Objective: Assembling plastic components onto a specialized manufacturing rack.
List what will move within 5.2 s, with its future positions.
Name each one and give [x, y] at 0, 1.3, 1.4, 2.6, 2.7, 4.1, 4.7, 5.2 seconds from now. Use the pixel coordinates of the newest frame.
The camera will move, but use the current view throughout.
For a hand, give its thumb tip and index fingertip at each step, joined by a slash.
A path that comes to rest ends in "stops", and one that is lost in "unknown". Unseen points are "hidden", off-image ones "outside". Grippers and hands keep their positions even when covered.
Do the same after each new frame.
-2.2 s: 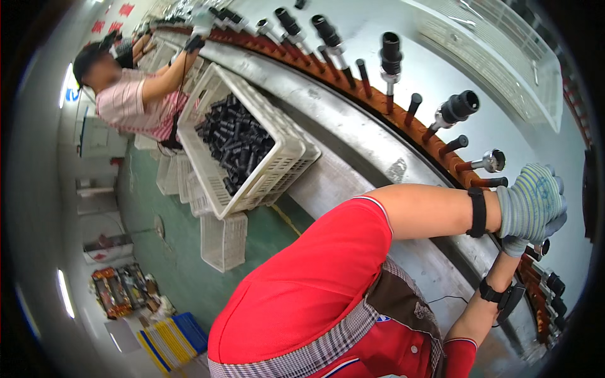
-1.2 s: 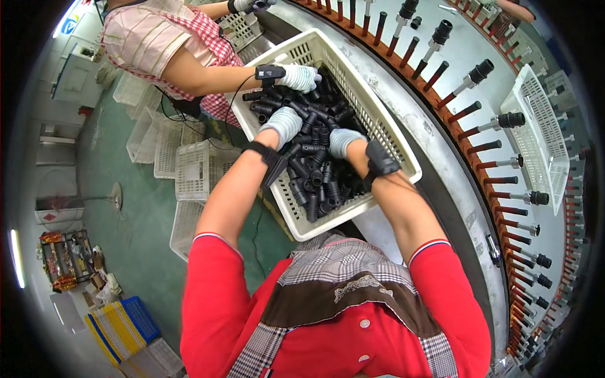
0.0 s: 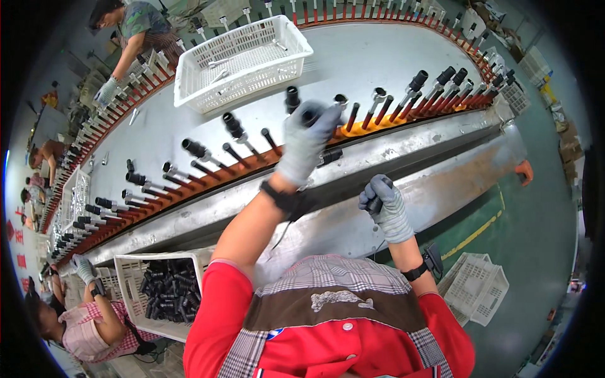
black plastic fitting: [309, 115] [370, 96] [357, 94] [318, 106] [318, 106] hidden hidden hidden
black plastic fitting: [375, 203] hidden hidden [435, 164] [445, 152] [467, 102] [431, 92] [431, 92]
left hand: [334, 107]/[333, 116] [351, 94]/[350, 99] [348, 97]/[348, 102] [325, 155]/[312, 144] [355, 158]/[352, 147] [459, 101]/[456, 99] [438, 172]/[434, 169] [307, 285]/[303, 289]
right hand: [375, 181]/[375, 184] [364, 113]/[364, 100] [347, 109]/[349, 99] [434, 154]/[431, 159] [448, 143]/[446, 146] [454, 134]/[452, 129] [434, 109]/[435, 103] [306, 235]/[299, 232]

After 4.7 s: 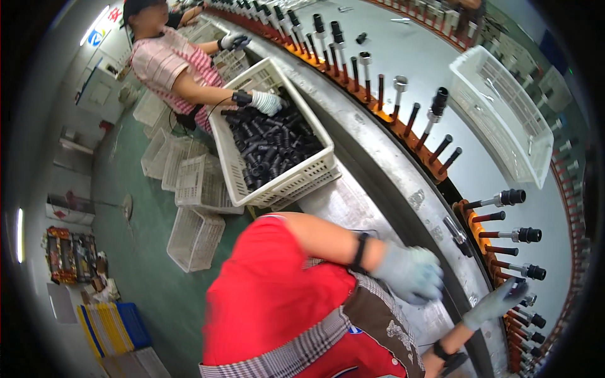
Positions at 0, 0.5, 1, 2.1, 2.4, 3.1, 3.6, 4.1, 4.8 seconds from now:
black plastic fitting: hidden hidden hidden hidden hidden hidden [530, 356] [521, 326] [515, 286]
black plastic fitting: hidden hidden hidden [335, 313] outside outside outside outside outside
left hand: [423, 303]/[428, 295] [244, 160]/[242, 160] [284, 153]/[290, 152] [306, 183]/[314, 185] [320, 186]/[322, 176] unknown
right hand: [516, 279]/[524, 281] [298, 144]/[302, 140] [323, 169]/[331, 168] [351, 300]/[348, 288] outside/[414, 376] outside outside outside outside

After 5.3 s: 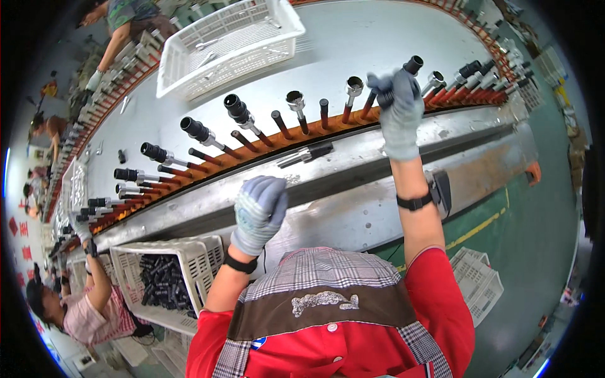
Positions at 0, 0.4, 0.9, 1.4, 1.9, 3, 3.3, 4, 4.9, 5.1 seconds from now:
black plastic fitting: [385, 94] [307, 76] [270, 87] [222, 105] [222, 105] hidden hidden hidden hidden hidden
black plastic fitting: hidden hidden hidden hidden hidden [461, 182] [489, 46] [457, 49] [470, 54] [470, 54]
black plastic fitting: hidden hidden hidden hidden hidden [464, 204] [494, 171] [487, 134] [508, 68] [507, 70]
left hand: [283, 195]/[283, 185] [302, 141]/[306, 115] [305, 56]/[299, 60] [222, 258]/[221, 257] [214, 260]/[212, 258] [459, 183]/[453, 188] [495, 34]/[487, 40] [452, 43]/[451, 44] [463, 126]/[462, 113] [459, 133]/[456, 124]
right hand: [402, 70]/[391, 76] [312, 63]/[312, 64] [311, 101]/[308, 96] [262, 109]/[270, 89] [220, 268]/[219, 264] [462, 217]/[453, 211] [492, 168]/[488, 177] [484, 132]/[483, 139] [510, 59]/[508, 63] [509, 60]/[508, 66]

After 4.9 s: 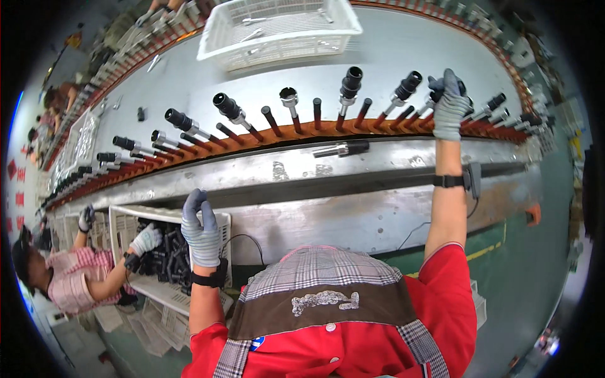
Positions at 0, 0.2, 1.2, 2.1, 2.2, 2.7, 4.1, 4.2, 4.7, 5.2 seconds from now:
black plastic fitting: [441, 91] [438, 94] [445, 62] hidden hidden hidden hidden hidden hidden hidden
black plastic fitting: hidden hidden hidden [327, 340] [349, 352] [548, 234] [539, 123] [549, 131] [549, 131] hidden
black plastic fitting: hidden hidden hidden hidden hidden [513, 206] [540, 185] [549, 175] [552, 137] [552, 129]
left hand: [204, 204]/[199, 191] [221, 209]/[216, 198] [237, 232]/[227, 229] [334, 317]/[321, 311] [351, 327]/[341, 322] [534, 226]/[532, 222] [531, 122]/[528, 106] [535, 146]/[540, 132] [520, 181]/[521, 172] [539, 183]/[539, 176]
right hand: [448, 71]/[444, 79] [445, 73]/[442, 85] [433, 53]/[430, 62] [266, 214]/[262, 210] [276, 227]/[280, 226] [521, 190]/[515, 185] [544, 176]/[542, 180] [555, 169]/[552, 171] [557, 129]/[554, 130] [549, 125]/[549, 123]

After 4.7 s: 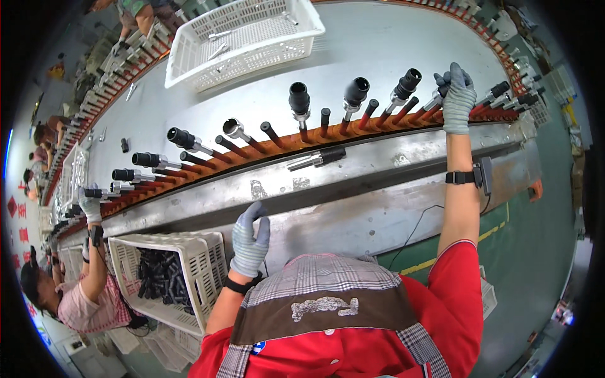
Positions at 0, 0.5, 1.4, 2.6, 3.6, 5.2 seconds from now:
black plastic fitting: [447, 86] [468, 72] hidden hidden hidden hidden
black plastic fitting: hidden hidden hidden [278, 328] [494, 43] hidden
black plastic fitting: hidden hidden hidden [345, 310] [522, 207] [519, 52]
left hand: [264, 219]/[258, 205] [347, 213]/[345, 198] [211, 264]/[212, 262] [282, 327]/[285, 319] [506, 43]/[501, 42] [480, 186]/[478, 166]
right hand: [454, 63]/[452, 69] [455, 68]/[457, 63] [200, 275]/[195, 269] [335, 305]/[328, 296] [526, 190]/[522, 195] [525, 57]/[520, 60]

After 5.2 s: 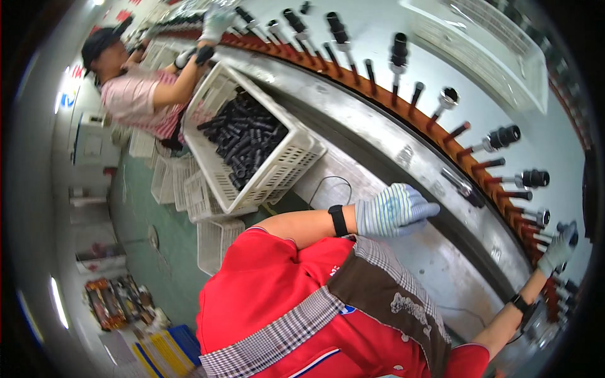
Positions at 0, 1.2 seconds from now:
left hand: [424, 224]/[436, 211] [286, 270]/[296, 261]
right hand: [569, 245]/[565, 242] [303, 179]/[315, 174]

